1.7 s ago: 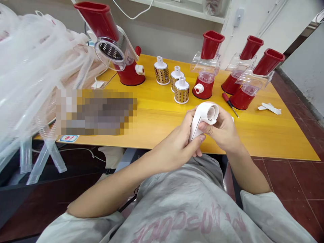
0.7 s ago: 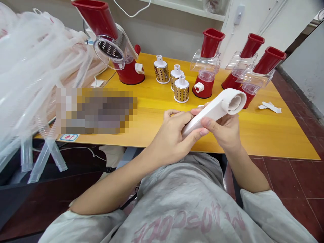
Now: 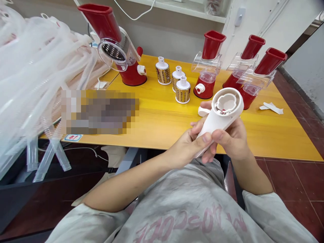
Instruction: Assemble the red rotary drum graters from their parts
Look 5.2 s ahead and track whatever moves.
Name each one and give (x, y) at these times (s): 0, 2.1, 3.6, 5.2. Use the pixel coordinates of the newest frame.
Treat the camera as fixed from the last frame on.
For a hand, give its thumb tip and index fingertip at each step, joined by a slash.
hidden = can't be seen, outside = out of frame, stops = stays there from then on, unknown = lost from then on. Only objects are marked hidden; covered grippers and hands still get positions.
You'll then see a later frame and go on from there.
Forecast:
white crank handle with red grip: (214, 126) (222, 104) (211, 115) (206, 132)
red grater body with clear housing: (209, 66) (193, 97) (187, 100) (178, 100)
metal grating drum with white cap: (183, 91) hidden (178, 102) (175, 104)
right hand: (206, 133)/(197, 110) (195, 115)/(203, 94) (192, 116)/(197, 95) (205, 129)/(196, 134)

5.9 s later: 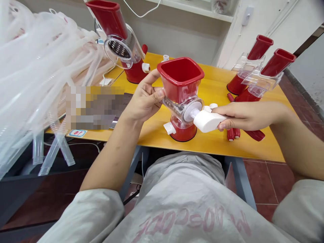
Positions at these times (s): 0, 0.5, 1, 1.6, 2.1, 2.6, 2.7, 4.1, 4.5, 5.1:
white crank handle with red grip: (219, 122) (217, 122) (216, 122) (210, 129) (209, 124) (210, 123) (210, 123) hidden (214, 114) (212, 125)
red grater body with clear housing: (181, 101) (181, 102) (181, 101) (186, 102) (188, 100) (187, 101) (187, 101) (188, 101) (188, 102) (185, 101)
metal grating drum with white cap: (178, 107) (178, 108) (178, 107) (184, 109) (185, 106) (184, 105) (184, 105) (187, 105) (186, 106) (181, 106)
left hand: (169, 88)/(165, 73) (165, 93)/(162, 70) (165, 95)/(164, 74) (170, 95)/(165, 81) (172, 96)/(170, 80) (173, 105)/(172, 78) (173, 105)/(172, 79) (184, 125)/(181, 93) (184, 124)/(181, 90) unknown

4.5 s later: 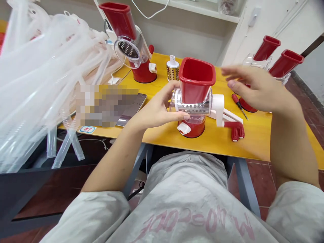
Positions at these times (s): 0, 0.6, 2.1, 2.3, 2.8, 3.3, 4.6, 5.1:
white crank handle with red grip: (220, 113) (218, 123) (224, 109) (216, 106) (212, 110) (214, 103) (216, 103) (211, 110)
red grater body with clear housing: (194, 101) (192, 100) (198, 95) (193, 90) (189, 90) (190, 87) (191, 88) (191, 85)
metal grating drum with white cap: (192, 105) (187, 104) (195, 100) (188, 94) (183, 94) (185, 90) (186, 93) (183, 89)
right hand: (223, 88)/(217, 78) (186, 112)/(186, 77) (202, 108)/(190, 81) (196, 104)/(188, 76) (187, 106)/(173, 68) (192, 100)/(185, 79) (193, 103)/(192, 86) (185, 96)/(196, 89)

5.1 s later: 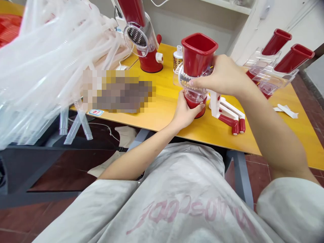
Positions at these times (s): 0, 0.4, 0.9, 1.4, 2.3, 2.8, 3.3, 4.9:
white crank handle with red grip: (214, 103) (212, 109) (211, 107) (211, 109) (227, 60) (236, 41) (213, 52) hidden
red grater body with clear housing: (195, 76) (195, 76) (196, 77) (195, 77) (212, 21) (227, 18) (207, 33) (181, 38)
metal grating drum with white cap: (187, 80) (185, 77) (185, 77) (184, 77) (205, 18) (226, 13) (203, 31) (180, 41)
metal grating drum with white cap: (178, 59) (178, 59) (178, 59) (178, 59) (178, 59) (178, 59) (177, 74) (165, 73)
metal grating drum with white cap: hidden hidden hidden hidden hidden (196, 71) (192, 79) (188, 87)
right hand: (190, 85)/(200, 79) (182, 77)/(199, 82) (185, 80)/(197, 77) (182, 77)/(196, 77) (214, 8)/(217, 6) (228, 0)/outside (199, 24)/(215, 23) (182, 42)/(180, 17)

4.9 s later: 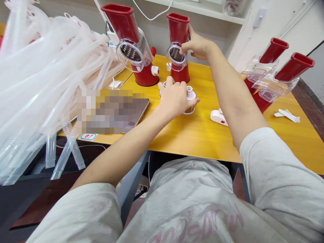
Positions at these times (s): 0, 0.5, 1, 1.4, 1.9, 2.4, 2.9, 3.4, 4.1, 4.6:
metal grating drum with white cap: (165, 90) (168, 95) (171, 99) stops
white crank handle with red grip: (220, 119) (220, 119) (228, 124) (216, 128) (226, 126) (221, 131) stops
white plastic handle cover strip: (290, 115) (290, 115) (289, 114) outside (239, 126) (232, 132) (230, 133) (230, 133) (230, 136) (230, 136)
left hand: (199, 100)/(188, 92) (217, 96)/(216, 72) (217, 123)/(224, 112) (210, 123)/(212, 120) (224, 120)/(214, 105) (219, 113)/(216, 110) (216, 112)/(214, 101) (222, 119)/(214, 100) stops

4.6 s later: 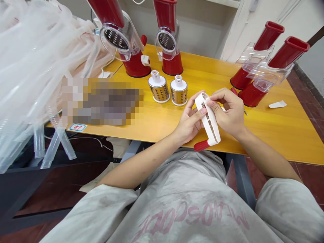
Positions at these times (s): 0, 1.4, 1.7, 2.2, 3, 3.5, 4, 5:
white crank handle with red grip: (206, 120) (208, 124) (207, 122) (207, 121) (204, 117) (197, 107) (198, 104) (196, 109)
white plastic handle cover strip: (213, 122) (216, 121) (214, 123) (214, 123) (211, 121) (201, 115) stops
left hand: (208, 106)/(202, 91) (211, 109)/(206, 89) (210, 108)/(205, 89) (209, 110)/(205, 91) (204, 103)/(200, 82) (209, 98)/(201, 88) (213, 105)/(201, 92) (211, 123)/(194, 102)
right hand: (207, 101)/(207, 104) (209, 100)/(210, 101) (207, 102)/(208, 103) (206, 102)/(206, 105) (209, 102)/(211, 91) (189, 129)/(200, 127) (192, 122)/(203, 123) (202, 116)/(196, 111)

